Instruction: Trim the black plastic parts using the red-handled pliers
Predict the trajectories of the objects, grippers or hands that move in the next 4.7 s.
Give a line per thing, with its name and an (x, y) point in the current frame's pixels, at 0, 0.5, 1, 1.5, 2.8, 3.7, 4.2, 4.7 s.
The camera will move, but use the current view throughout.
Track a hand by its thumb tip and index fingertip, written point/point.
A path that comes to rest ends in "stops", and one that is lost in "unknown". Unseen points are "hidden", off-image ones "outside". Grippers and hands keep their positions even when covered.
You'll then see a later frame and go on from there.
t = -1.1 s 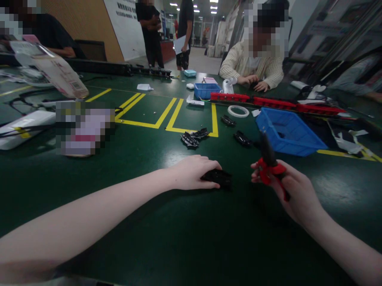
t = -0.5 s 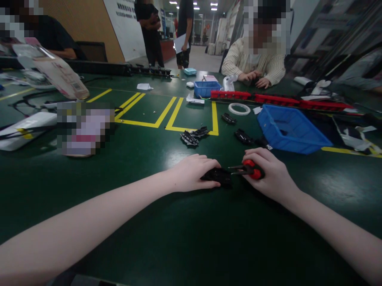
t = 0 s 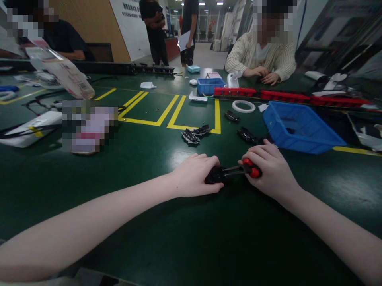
red-handled pliers: (246, 168) (246, 171) (241, 175) stops
left hand: (223, 186)/(216, 172) (221, 186)/(217, 174) (228, 191)/(213, 177) (229, 197)/(212, 180) (229, 195)/(212, 179) (228, 196)/(212, 179) (228, 196)/(212, 178) (226, 194)/(212, 178)
right hand: (244, 166)/(241, 162) (234, 181)/(239, 164) (245, 169)/(239, 169) (244, 168)/(242, 171) (242, 169)/(243, 174) (245, 167)/(244, 172) stops

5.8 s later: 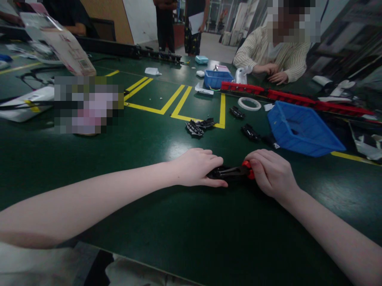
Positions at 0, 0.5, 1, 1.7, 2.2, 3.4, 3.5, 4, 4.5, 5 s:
left hand: (227, 187)/(214, 170) (228, 187)/(214, 170) (227, 187)/(214, 170) (227, 186)/(214, 170) (227, 186)/(214, 170) (226, 187)/(224, 167) (225, 186)/(226, 165) (224, 186)/(225, 165) (224, 185)/(225, 165) (227, 189)/(218, 170)

